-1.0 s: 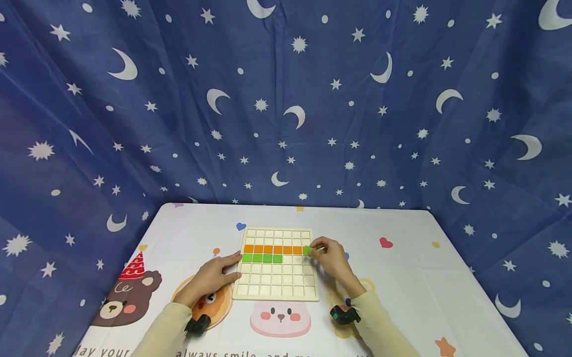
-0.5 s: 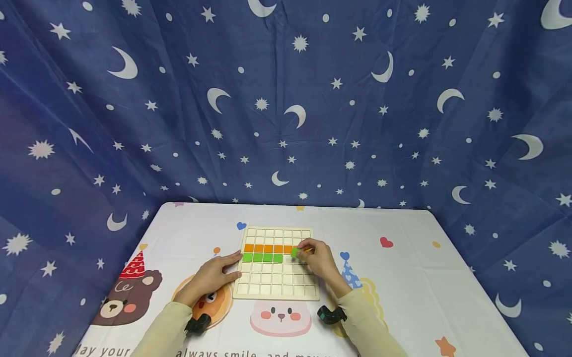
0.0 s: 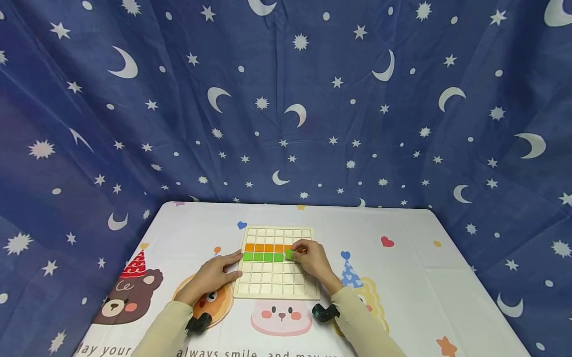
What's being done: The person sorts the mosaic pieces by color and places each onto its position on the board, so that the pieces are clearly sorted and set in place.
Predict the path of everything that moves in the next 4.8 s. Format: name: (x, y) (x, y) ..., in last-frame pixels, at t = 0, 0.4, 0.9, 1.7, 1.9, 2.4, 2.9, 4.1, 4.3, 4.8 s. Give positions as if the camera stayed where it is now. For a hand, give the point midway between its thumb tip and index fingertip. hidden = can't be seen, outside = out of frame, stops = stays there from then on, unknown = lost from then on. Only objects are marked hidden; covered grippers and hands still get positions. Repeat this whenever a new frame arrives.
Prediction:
right hand: (290, 252) (289, 254) (289, 255) (292, 250) (295, 249) (305, 245) (316, 247) (323, 249) stops

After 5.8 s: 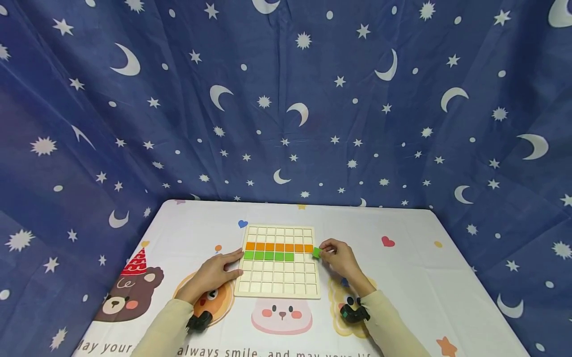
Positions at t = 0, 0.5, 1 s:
green square mosaic tile: (316, 253) (306, 253) (299, 254)
right hand: (319, 251) (308, 252) (301, 252)

